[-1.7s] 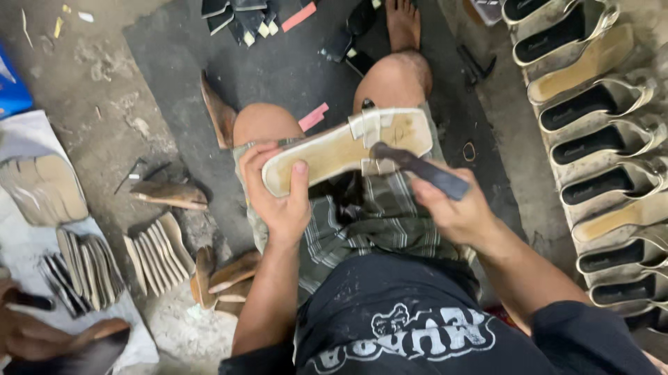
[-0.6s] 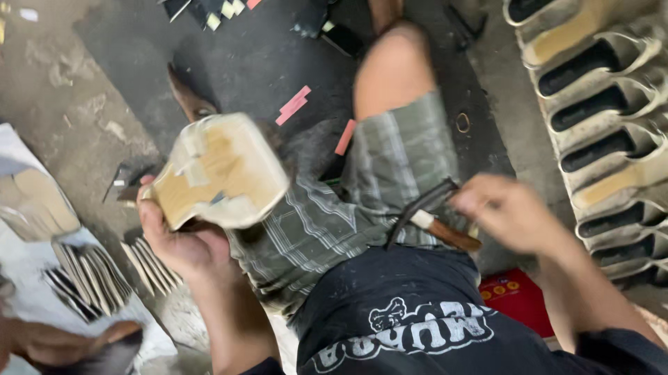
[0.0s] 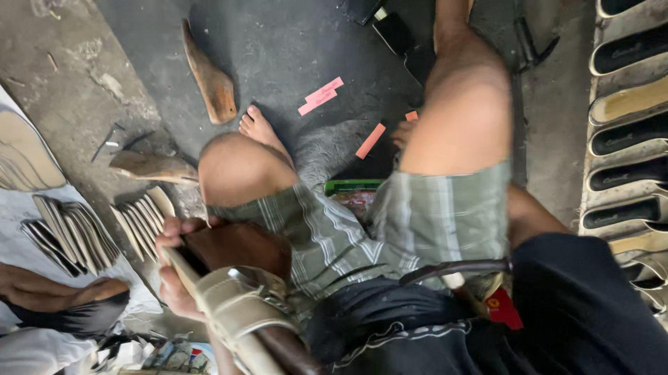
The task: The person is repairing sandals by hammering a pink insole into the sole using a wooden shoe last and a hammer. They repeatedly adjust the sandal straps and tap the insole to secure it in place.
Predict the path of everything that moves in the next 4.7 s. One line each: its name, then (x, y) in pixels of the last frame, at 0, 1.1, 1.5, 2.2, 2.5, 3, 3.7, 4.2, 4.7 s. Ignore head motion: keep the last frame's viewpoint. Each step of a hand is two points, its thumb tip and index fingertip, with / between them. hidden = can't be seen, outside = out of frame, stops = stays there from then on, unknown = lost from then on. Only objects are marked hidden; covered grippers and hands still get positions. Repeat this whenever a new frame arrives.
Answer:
cream sandal with buckle strap: (230, 312) (383, 246) (379, 245) (379, 243) (380, 246) (380, 236) (380, 244) (417, 272) (337, 275)
cobbler's hammer with wooden handle: (457, 281) (457, 281) (457, 281) outside (475, 356) outside (488, 256) (478, 304) (468, 351)
dark brown wooden shoe last: (250, 281) (362, 230) hidden hidden hidden (347, 221) (346, 225) (345, 227) (367, 309)
pink shank strip: (369, 141) (399, 274) (384, 252) (384, 254) (383, 257) (382, 238) (375, 241) (369, 274) hidden
left hand: (153, 262)/(178, 227) (334, 293)/(296, 261) (340, 277)/(292, 269) (337, 273)/(289, 269) (337, 275)/(289, 273) (336, 271)/(290, 269) (336, 271)/(291, 265) (316, 290)/(321, 254) (232, 341)/(321, 251)
right hand: (455, 102)/(455, 105) (459, 257)/(449, 241) (462, 270)/(471, 253) outside (450, 352)/(444, 347) (465, 355)/(470, 355) (487, 266)/(470, 270) (450, 344)/(460, 321) (380, 368)/(400, 339)

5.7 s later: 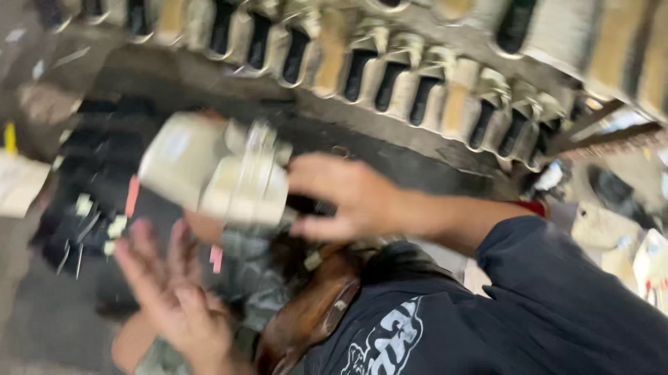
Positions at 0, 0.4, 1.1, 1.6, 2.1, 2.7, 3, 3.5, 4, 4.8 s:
cream sandal with buckle strap: (235, 177) (570, 47) (565, 42) hidden hidden hidden hidden hidden hidden hidden
dark brown wooden shoe last: (311, 307) (311, 307) (311, 307) (311, 307) (256, 314) (273, 298) (285, 311) (268, 307) (229, 283) (234, 291)
cream sandal sole with black lining: hidden (593, 79) (608, 43) (274, 176) outside (252, 291) (259, 294) (257, 296) (239, 273) (231, 278)
left hand: (181, 295)/(133, 252) (169, 255)/(176, 255) (173, 256)/(180, 256) (247, 280)/(238, 232) outside/(154, 349) (220, 311)/(254, 261) (234, 303)/(281, 256) (216, 305)/(268, 258) (216, 268)/(214, 259) (214, 271)/(201, 256)
right hand: (308, 226)/(290, 182) (573, 19)/(588, 0) (585, 70)/(613, 68) (361, 215)/(348, 201) (280, 299)/(254, 287) (239, 276)/(218, 264) (235, 240)/(224, 234) (233, 242)/(224, 237) (193, 155)/(189, 151) (187, 158)/(175, 147)

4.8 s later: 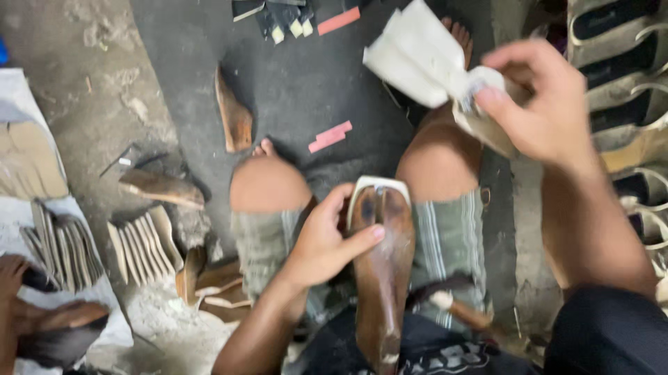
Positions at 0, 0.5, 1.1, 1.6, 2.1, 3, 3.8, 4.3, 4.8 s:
dark brown wooden shoe last: (382, 276) outside outside outside (399, 353) outside outside outside (343, 352)
cream sandal sole with black lining: (360, 229) (388, 303) (377, 316) (379, 309) (386, 311) (373, 319) (361, 328) (353, 317) (363, 323)
cream buckle strap with black backing: (454, 83) (402, 317) (391, 319) (392, 321) (404, 321) (388, 346) (377, 339) (367, 336) (343, 306)
left hand: (379, 232)/(372, 193) (378, 326)/(393, 266) (371, 348)/(381, 276) (367, 335)/(373, 273) (353, 298)/(362, 294) (344, 346)/(346, 320) (377, 353)/(381, 302) (366, 343)/(368, 292) (320, 321)/(335, 280)
right hand: (478, 108)/(482, 82) (434, 319)/(431, 280) (456, 289)/(446, 282) (451, 290)/(445, 284) (472, 293)/(464, 282) (435, 313)/(433, 310) (414, 296)/(411, 286) (403, 352)/(390, 297) (390, 293)/(376, 299)

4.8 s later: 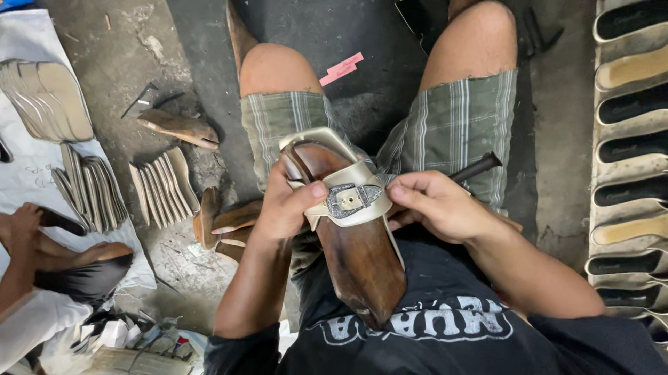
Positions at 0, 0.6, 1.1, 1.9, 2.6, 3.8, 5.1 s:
cobbler's hammer with wooden handle: (475, 187) (475, 187) (475, 187) (475, 187) (475, 187) (475, 187) (535, 197)
dark brown wooden shoe last: (350, 240) (368, 273) (455, 242) (462, 262) hidden (380, 100) (365, 78)
cream sandal sole with black lining: (371, 214) (371, 224) (422, 225) (447, 206) (413, 177) (432, 115) (392, 104)
cream buckle strap with black backing: (350, 200) (385, 268) (455, 191) (461, 197) (405, 175) (477, 93) (429, 97)
left hand: (325, 188)/(341, 164) (346, 260)/(393, 203) (423, 182)/(410, 154) (447, 231)/(463, 190) (424, 212)/(417, 178) (335, 159)/(319, 97) (346, 108)/(320, 92)
right hand: (398, 190)/(384, 203) (406, 266)/(348, 247) (468, 89)/(457, 132) (566, 122)/(502, 94) (428, 166)/(429, 145) (480, 142)/(469, 120) (479, 175)/(470, 168)

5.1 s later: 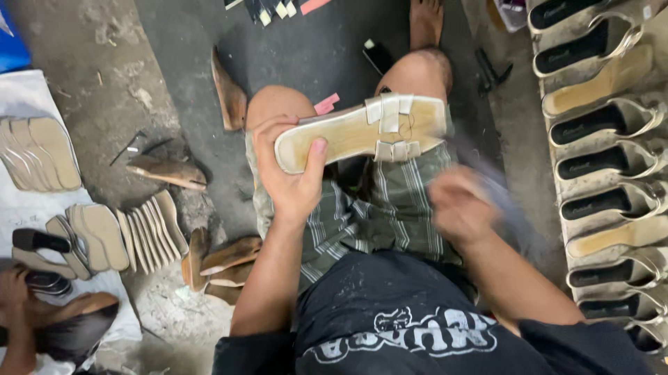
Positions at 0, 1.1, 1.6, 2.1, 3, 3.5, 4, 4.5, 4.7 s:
cobbler's hammer with wooden handle: (501, 208) (511, 237) (448, 177) (469, 186) (446, 239) stops
dark brown wooden shoe last: (334, 115) hidden hidden hidden hidden (227, 192) (272, 165) (370, 126) (367, 128)
cream sandal sole with black lining: (360, 135) (355, 132) (362, 130) (360, 121) (274, 191) (181, 189) (288, 203) (373, 154) (374, 156)
cream buckle strap with black backing: (392, 127) (389, 130) (391, 125) (391, 117) (270, 174) (282, 184) (296, 195) (405, 149) (407, 152)
pink shank strip: hidden hidden hidden hidden hidden (405, 159) (438, 144) (507, 114) (432, 152)
left hand: (320, 142)/(295, 130) (316, 130)/(292, 120) (313, 125)/(292, 115) (308, 125)/(284, 113) (218, 169)/(212, 152) (188, 152)/(194, 147) (234, 155)/(227, 145) (328, 153)/(303, 132) (326, 158)/(302, 133)
right hand: (447, 193)/(440, 187) (451, 217)/(433, 192) (443, 196)/(438, 191) (457, 189)/(449, 193) (450, 157)/(448, 161) (423, 146)/(427, 148) (436, 141)/(440, 142) (537, 129)/(528, 122) (477, 163)/(474, 150)

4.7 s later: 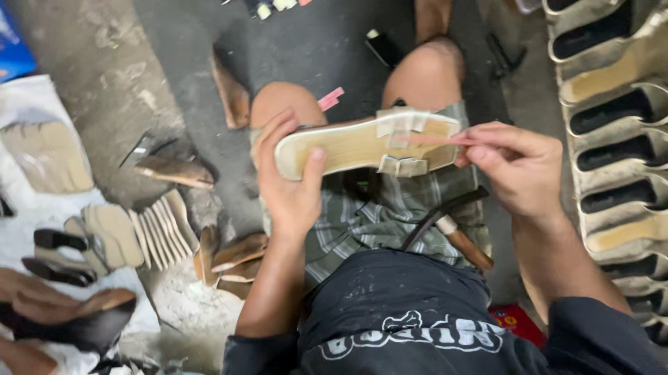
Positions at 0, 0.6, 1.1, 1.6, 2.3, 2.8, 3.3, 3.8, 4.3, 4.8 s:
cobbler's hammer with wooden handle: (451, 229) (451, 229) (451, 229) (450, 223) (448, 192) (489, 229) (525, 260) (543, 195) (495, 171) (452, 216)
dark brown wooden shoe last: (360, 117) (349, 124) (357, 124) (352, 125) (349, 126) (353, 123) (352, 124) (351, 122) hidden hidden
pink shank strip: (430, 140) (383, 155) (381, 150) (379, 147) (382, 148) (382, 147) (383, 144) (380, 144) (377, 149) (370, 142)
left hand: (318, 149)/(293, 124) (335, 153)/(302, 133) (342, 152)/(304, 132) (342, 150)/(305, 135) (346, 153)/(311, 137) (342, 146)/(306, 131) (344, 148)/(307, 132) (342, 149)/(306, 133) (340, 149)/(304, 133) (325, 138)/(298, 126)
right hand: (477, 150)/(474, 136) (415, 157)/(413, 153) (417, 157)/(413, 152) (451, 242)/(468, 218) (423, 209)/(418, 198) (457, 217)/(446, 222) (482, 257)/(472, 230) (548, 219)/(499, 202) (502, 187)/(482, 197) (453, 229)/(460, 218)

